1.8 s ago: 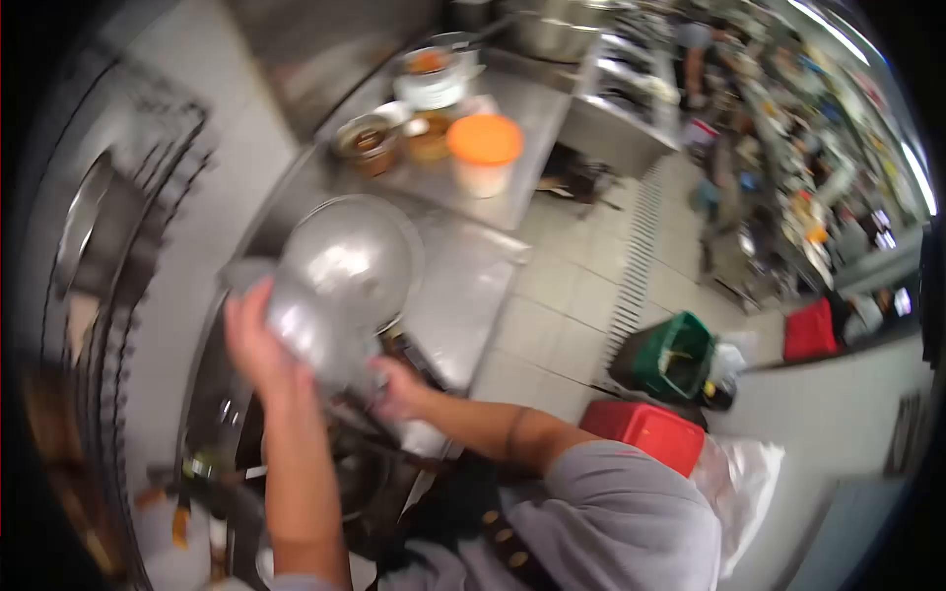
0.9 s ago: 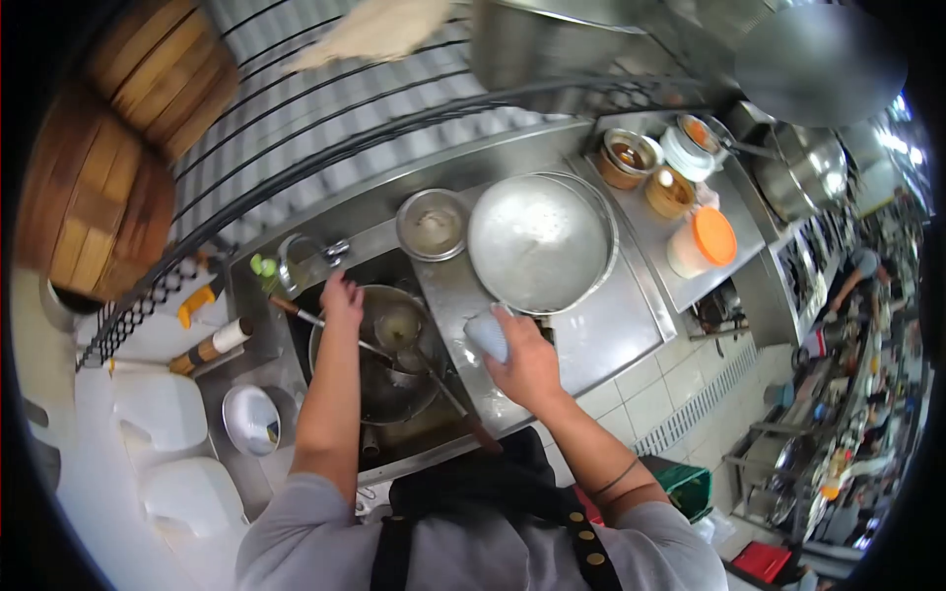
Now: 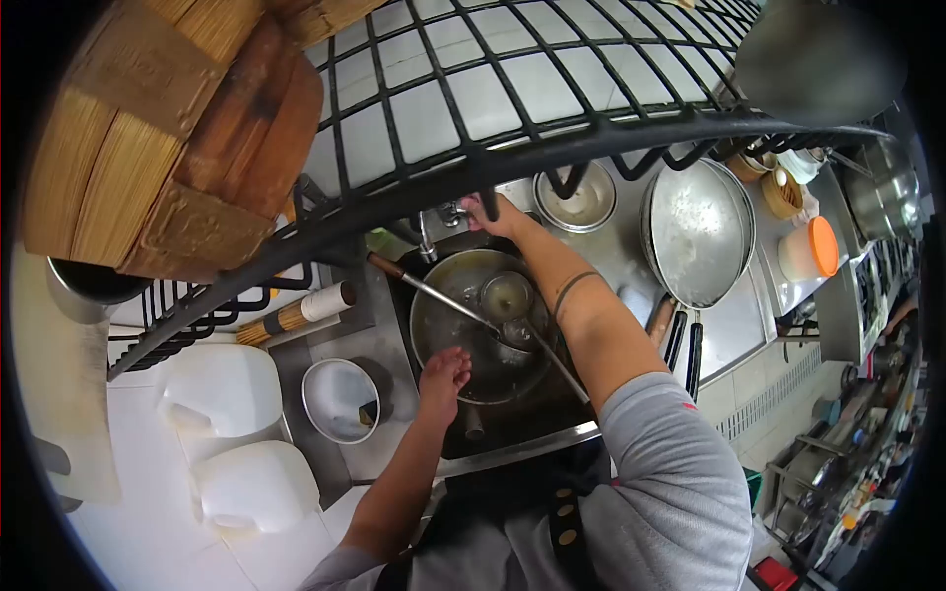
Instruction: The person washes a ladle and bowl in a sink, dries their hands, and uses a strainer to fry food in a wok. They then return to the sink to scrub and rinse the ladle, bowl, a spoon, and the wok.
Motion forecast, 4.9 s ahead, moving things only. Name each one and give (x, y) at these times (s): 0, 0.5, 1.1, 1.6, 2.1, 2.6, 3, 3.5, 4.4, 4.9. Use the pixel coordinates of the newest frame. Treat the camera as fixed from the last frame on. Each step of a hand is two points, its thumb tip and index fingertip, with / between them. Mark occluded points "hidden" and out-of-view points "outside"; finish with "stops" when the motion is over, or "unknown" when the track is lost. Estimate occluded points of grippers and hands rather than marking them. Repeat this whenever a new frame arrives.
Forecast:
left hand: (456, 360)/(457, 351) (447, 283)/(451, 278) (427, 254)/(447, 247) (459, 350)/(462, 345) (552, 346)/(542, 337) (795, 412)/(801, 384) (829, 391)/(830, 381) (868, 415)/(869, 413) (890, 418)/(891, 420) (899, 442)/(897, 442)
right hand: (461, 206)/(459, 198) (432, 294)/(427, 282) (427, 288)/(420, 281) (457, 204)/(460, 204) (686, 412)/(680, 395) (772, 471)/(777, 462) (773, 504)/(770, 502) (748, 503)/(742, 505) (878, 472)/(879, 473) unknown

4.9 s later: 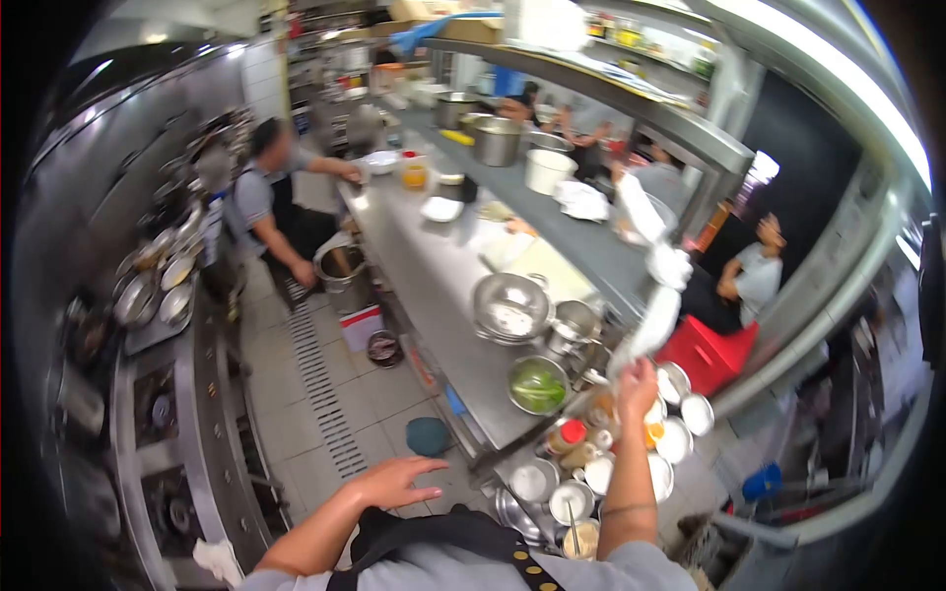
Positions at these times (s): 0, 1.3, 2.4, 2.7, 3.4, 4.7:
white knotted towel: (652, 318) (606, 397) (577, 360) (596, 341) stops
left hand: (439, 491)/(443, 461) (603, 366)/(627, 342) (408, 409)/(411, 385) (301, 413)/(304, 400) (245, 356)/(248, 346) (234, 427)/(232, 427)
right hand: (627, 367)/(639, 359) (582, 389)/(579, 374) (439, 440)/(441, 414) (365, 425)/(365, 415) (292, 351)/(288, 362) (155, 264)/(161, 259)

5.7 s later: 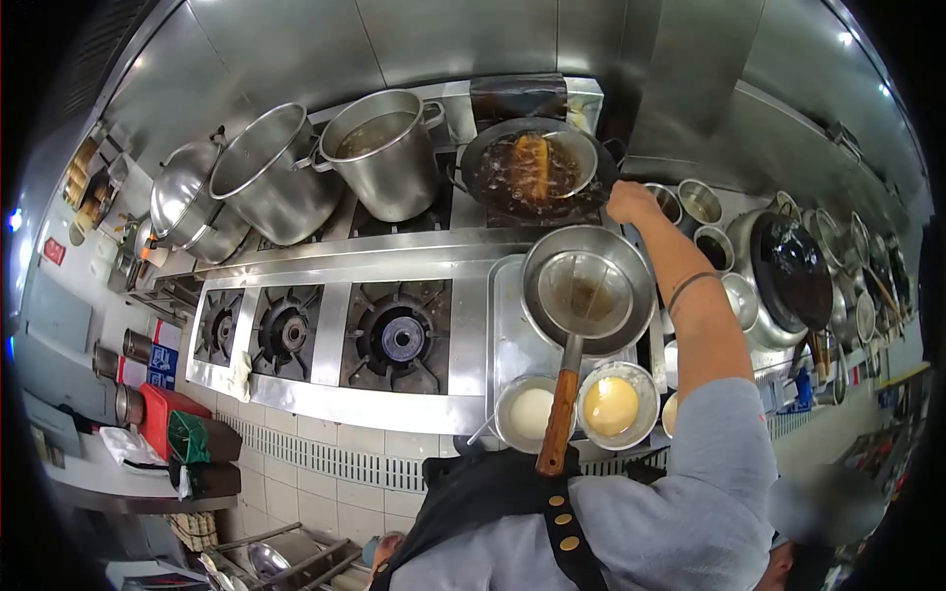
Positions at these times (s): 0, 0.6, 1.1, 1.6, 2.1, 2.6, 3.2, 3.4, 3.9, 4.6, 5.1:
wire-handled mesh strainer: (562, 163) (537, 175) (537, 173) (531, 153) (558, 142) (562, 164) (568, 159) (549, 169) (552, 170) hidden hidden
bunch of golden spring rolls: (531, 167) (528, 175) (539, 170) (538, 172) (536, 177) (536, 177) (536, 177) (534, 170) (541, 166) (388, 262) hidden
left hand: (405, 537)/(402, 527) (389, 507)/(385, 500) (385, 514)/(375, 509) (405, 555)/(404, 548) (336, 520)/(335, 510) (314, 502)/(314, 495) (350, 524)/(353, 518) (367, 529)/(366, 517) (372, 521)/(374, 512) (357, 533)/(350, 527) (306, 556)/(303, 549)
right hand: (616, 206)/(620, 204) (601, 232)/(613, 229) (618, 217)/(626, 206) (609, 197)/(610, 177) (614, 227)/(622, 220) (624, 239)/(634, 237) (630, 205)/(636, 202) (614, 212)/(624, 218) (572, 241)/(576, 248) (433, 284)/(401, 234) (266, 462)/(258, 444)

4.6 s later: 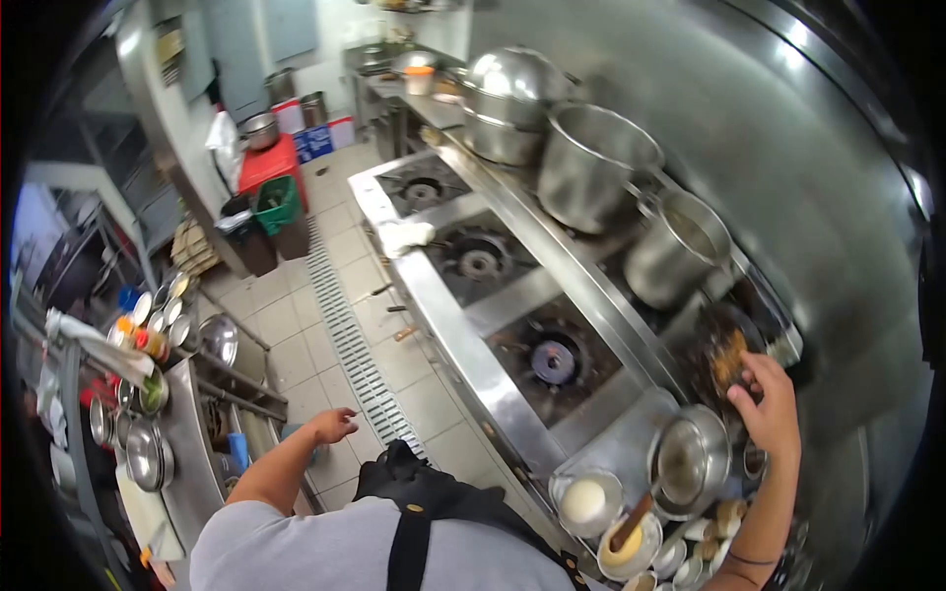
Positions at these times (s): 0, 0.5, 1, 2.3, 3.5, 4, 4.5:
silver frying pan with black handle: hidden (287, 65) (287, 65) (287, 65) (423, 64) stops
left hand: (355, 433)/(351, 421) (285, 395)/(285, 385) (235, 326)/(235, 324) (293, 120)/(293, 123) (397, 69)/(397, 80) (386, 61)/(391, 63) (384, 67)/(389, 69)
right hand: (736, 395)/(747, 357) (389, 323)/(397, 304) (327, 275)/(329, 265) (348, 114)/(350, 113) (398, 76)/(406, 81) (370, 58)/(375, 63) (284, 46)/(299, 41)

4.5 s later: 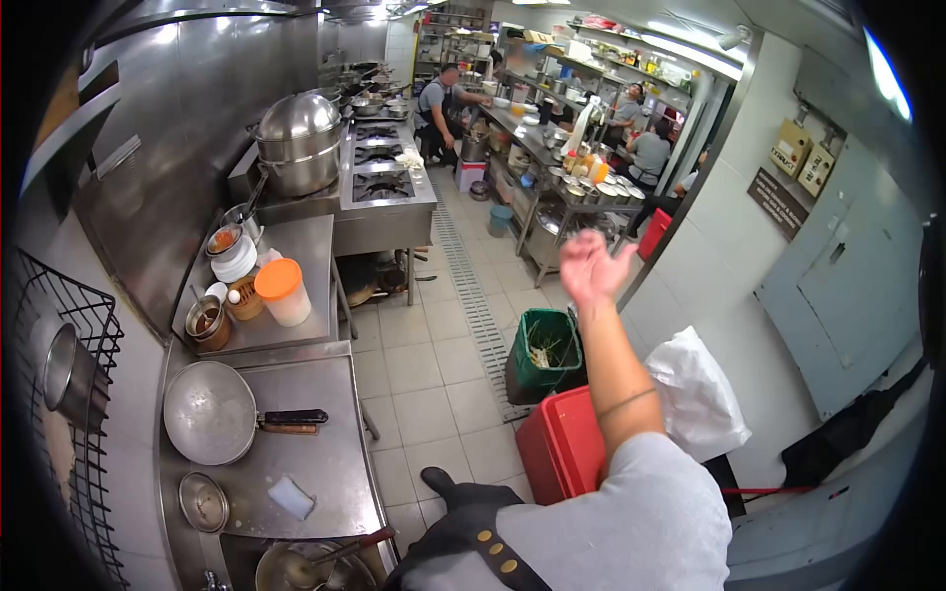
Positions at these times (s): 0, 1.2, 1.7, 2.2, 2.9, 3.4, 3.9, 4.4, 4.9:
left hand: (309, 580)/(297, 578) (389, 579)/(374, 576) (399, 576)/(389, 578) unknown
right hand: (633, 247)/(594, 249) (499, 459)/(497, 451) (505, 350)/(491, 348) unknown

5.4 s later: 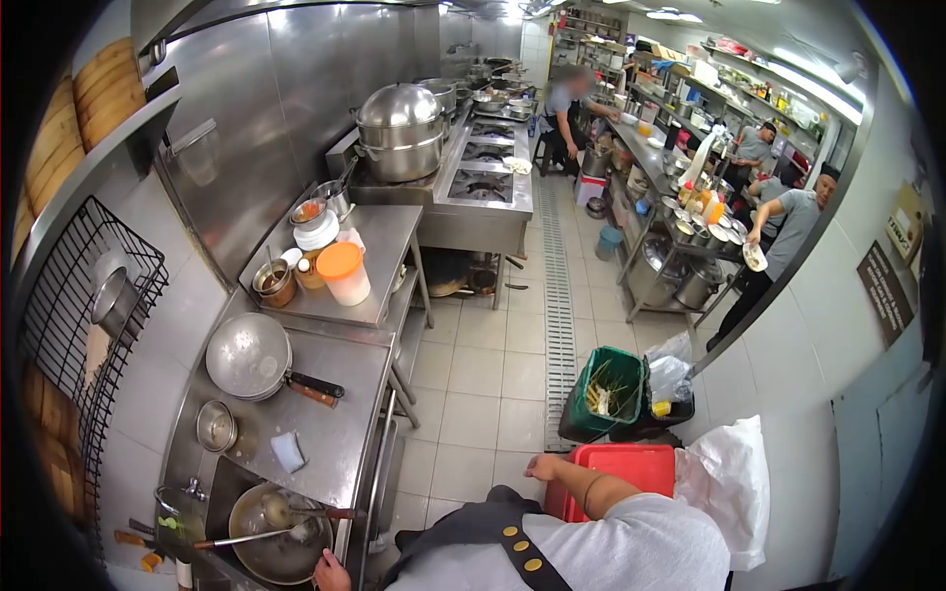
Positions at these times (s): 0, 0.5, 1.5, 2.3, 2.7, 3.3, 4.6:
blue-gray sponge: (287, 452) (287, 452) (287, 452) (287, 452) (286, 448) (286, 442) (273, 555)
long steel ladle with light wooden grip: (254, 538) (254, 538) (254, 538) (243, 535) (257, 557) (287, 574) (246, 551)
left hand: (327, 551)/(332, 562) (326, 547)/(330, 557) (325, 546)/(328, 556) (272, 532)/(261, 517) (276, 553)/(273, 552) outside (293, 584)/(289, 586)
right hand: (522, 475)/(530, 473) (519, 485)/(523, 482) (512, 479)/(515, 476) (359, 473)/(353, 469) (269, 457)/(257, 436) (288, 448)/(279, 438) (284, 572)/(262, 551)

